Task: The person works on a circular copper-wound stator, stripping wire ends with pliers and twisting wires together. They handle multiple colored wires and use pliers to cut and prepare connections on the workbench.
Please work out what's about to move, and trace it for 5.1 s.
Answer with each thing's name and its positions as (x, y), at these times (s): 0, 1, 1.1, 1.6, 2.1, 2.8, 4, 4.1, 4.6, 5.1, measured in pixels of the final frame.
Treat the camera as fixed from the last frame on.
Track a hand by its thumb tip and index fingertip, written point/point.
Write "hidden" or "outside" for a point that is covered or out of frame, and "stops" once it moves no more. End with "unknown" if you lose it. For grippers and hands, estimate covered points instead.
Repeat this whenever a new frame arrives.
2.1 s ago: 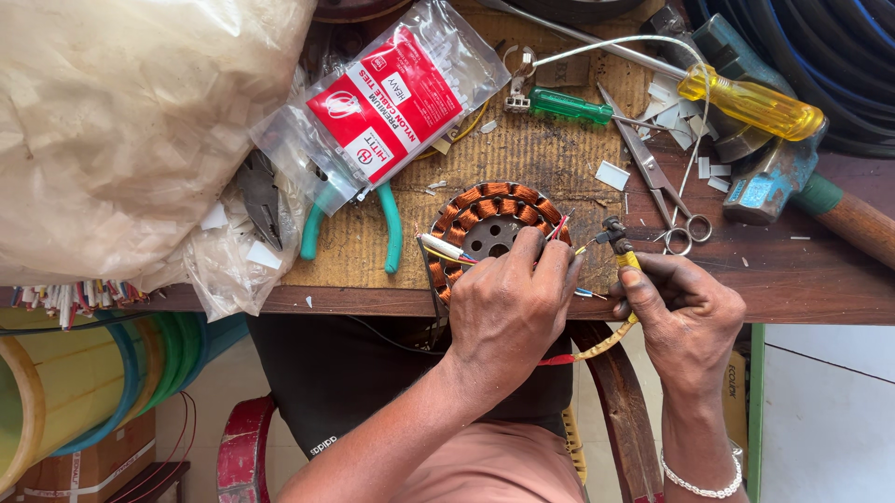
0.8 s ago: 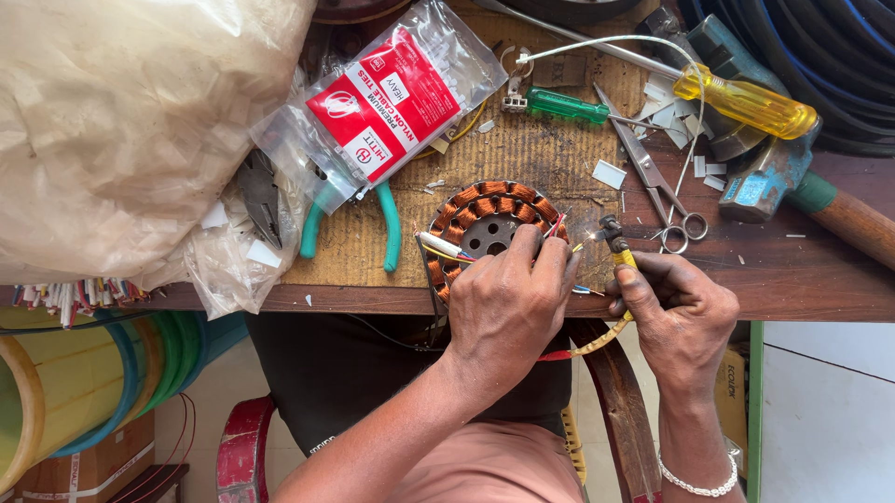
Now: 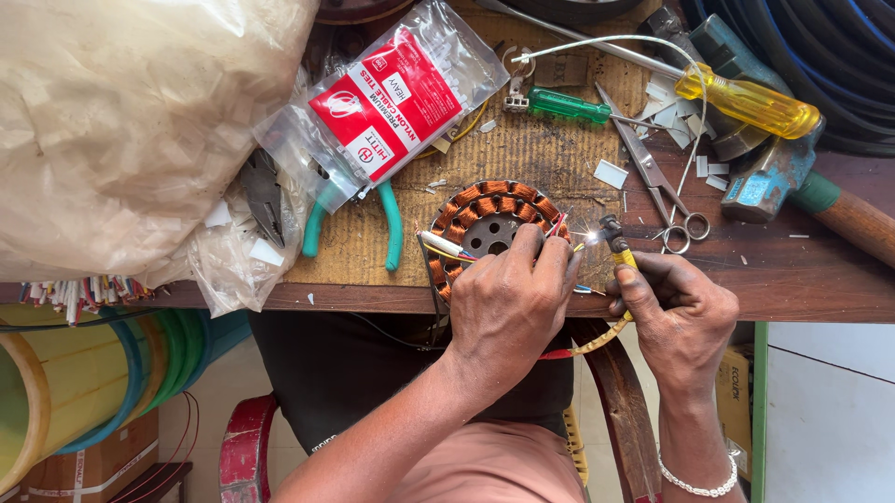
yellow-taped soldering tool with red lead: (622, 256) (686, 233) (685, 232) (701, 232) (656, 273) (633, 272) stops
left hand: (579, 258)/(551, 264) (562, 297)/(561, 272) (556, 303)/(562, 278) (586, 292)/(585, 278) (589, 277)/(575, 262) (585, 274)/(569, 268) (585, 275)/(566, 272) stops
right hand: (620, 269)/(625, 254) (673, 243)/(685, 232) (669, 243)/(684, 232) (693, 240)/(695, 233) (656, 285)/(662, 267) (633, 283)/(642, 263) stops

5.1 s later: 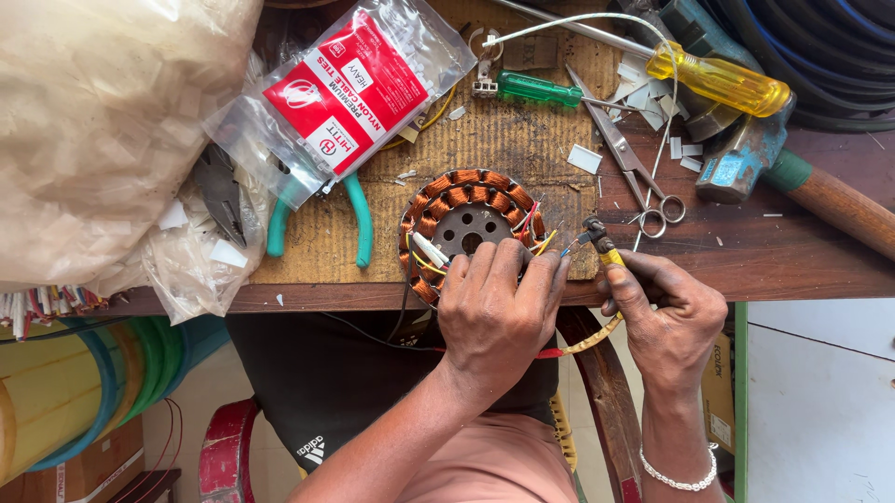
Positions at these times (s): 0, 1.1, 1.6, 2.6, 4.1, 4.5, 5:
yellow-taped soldering tool with red lead: (608, 256) (608, 255) (609, 256) hidden (608, 200) (552, 213) (552, 213)
left hand: (563, 263)/(543, 268) (566, 263)/(546, 260) (567, 265)/(547, 259) (565, 264)/(547, 257) (433, 409)/(405, 425) (424, 426)/(396, 436) (459, 426)/(445, 421)

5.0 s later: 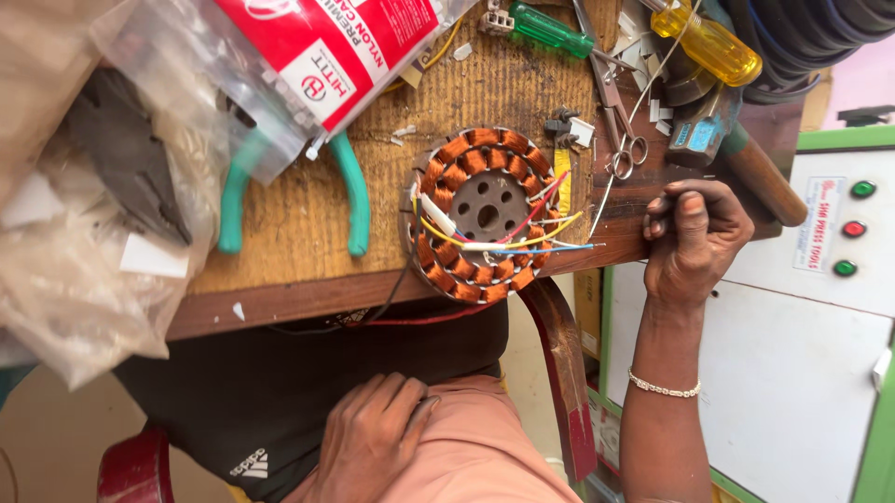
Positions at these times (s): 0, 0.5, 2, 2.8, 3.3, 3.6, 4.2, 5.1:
long white wire sleeve: (685, 25) (685, 25) (673, 4) outside stops
left hand: (429, 401)/(414, 398) (390, 371)/(378, 359) (386, 358)/(379, 346) stops
right hand: (692, 197)/(673, 198) (727, 194)/(704, 194) (632, 150)/(634, 143) (591, 237)/(605, 228) (605, 214)/(613, 210) (646, 232)/(654, 215) (585, 229)/(604, 226) (589, 224)/(613, 223)

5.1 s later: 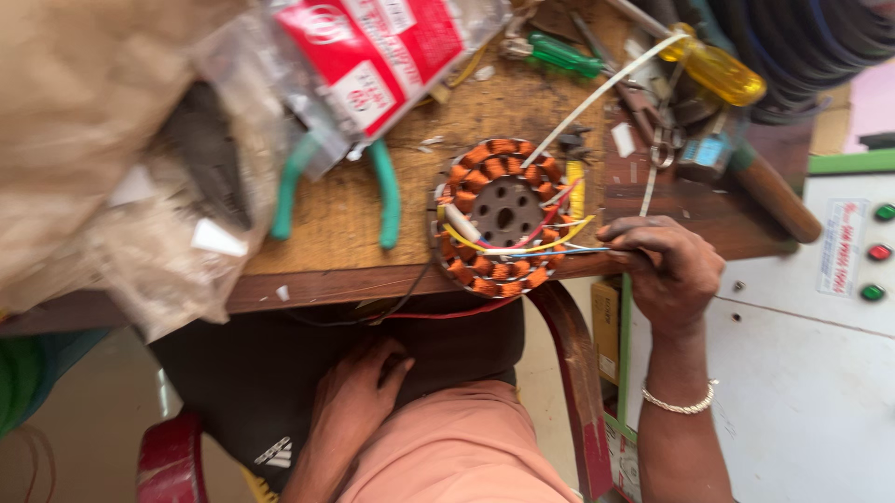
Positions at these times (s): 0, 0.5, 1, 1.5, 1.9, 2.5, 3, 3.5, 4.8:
copper-wound stator with colored wires: (502, 217) (502, 217) (502, 217) (502, 217) (488, 209) (485, 208) (488, 201) (486, 203) (496, 205)
metal scissors: (632, 101) (632, 101) (632, 101) (632, 101) (632, 101) (630, 93) (652, 115) (680, 165) (552, 278)
left hand: (407, 362)/(398, 353) (407, 361)/(395, 354) (403, 360)/(394, 355) (476, 380)/(463, 364) (578, 271)/(602, 237) (585, 258)/(594, 246) (581, 254)/(590, 240) (596, 261)/(588, 251) (604, 262)/(609, 249)
right hand: (604, 240)/(626, 240) (647, 241)/(623, 220) (598, 245)/(623, 237) (605, 235)/(618, 237) (595, 239)/(613, 231) (681, 132)/(699, 108) (677, 153)/(687, 110) (692, 237)/(695, 192) (558, 367)/(577, 299)

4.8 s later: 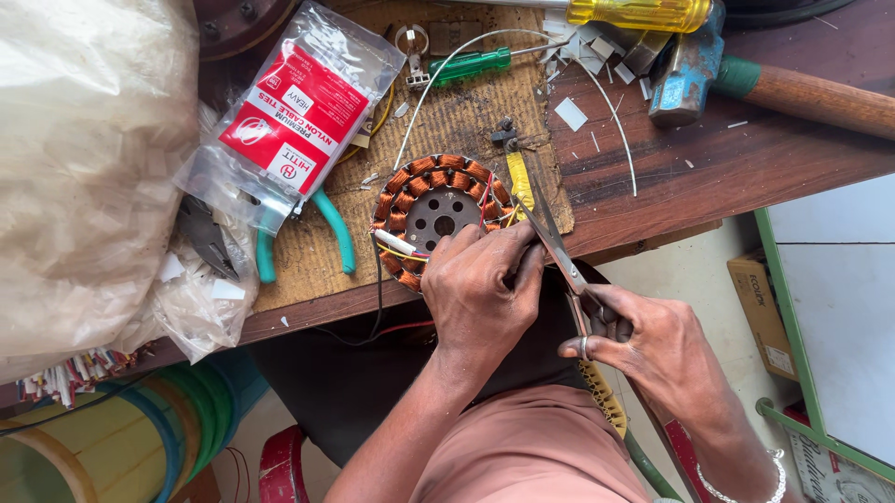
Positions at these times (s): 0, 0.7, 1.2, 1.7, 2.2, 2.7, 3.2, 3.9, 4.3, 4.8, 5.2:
yellow-taped soldering tool with red lead: (516, 169) (516, 169) (516, 169) (514, 179) (570, 200) (606, 203) (576, 218) (570, 215) stops
metal scissors: (568, 268) (665, 117) (598, 111) (611, 129) stops
left hand: (540, 246)/(534, 234) (550, 250)/(545, 234) (534, 263)/(532, 246) (532, 263)/(526, 241) (533, 243)/(517, 234) (523, 226)/(511, 215) (516, 221)/(505, 213) stops
right hand: (564, 353)/(581, 284) (696, 191)/(728, 159) (606, 113)/(632, 121) (519, 187)/(540, 164) (570, 227)/(596, 145) (600, 215)/(594, 199) (576, 229)/(578, 205) (572, 224)/(573, 206) stops

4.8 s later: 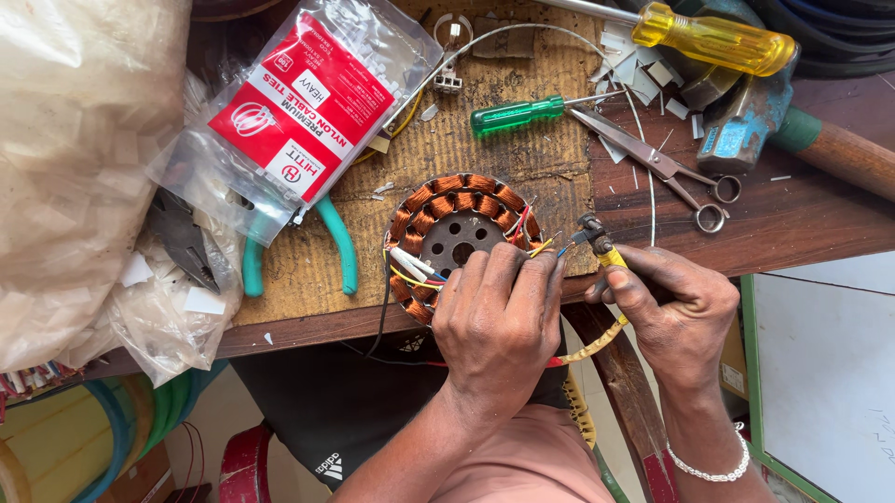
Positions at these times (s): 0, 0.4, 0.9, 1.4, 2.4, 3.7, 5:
yellow-taped soldering tool with red lead: (610, 257) (609, 258) (609, 257) (609, 258) (584, 193) (556, 211) (556, 211)
copper-wound stator with colored wires: (461, 247) (461, 249) (462, 250) (461, 251) (457, 265) stops
left hand: (561, 264)/(545, 259) (562, 263)/(544, 260) (560, 265)/(545, 263) (561, 265)/(544, 266) (461, 335)/(445, 318) (422, 429)/(411, 420) (395, 395)/(408, 390)
right hand: (610, 269)/(610, 246) (610, 270)/(610, 246) (610, 271)/(613, 247) (610, 271)/(613, 247) (573, 201)/(596, 161) (597, 349)/(593, 351) (641, 320)/(658, 312)

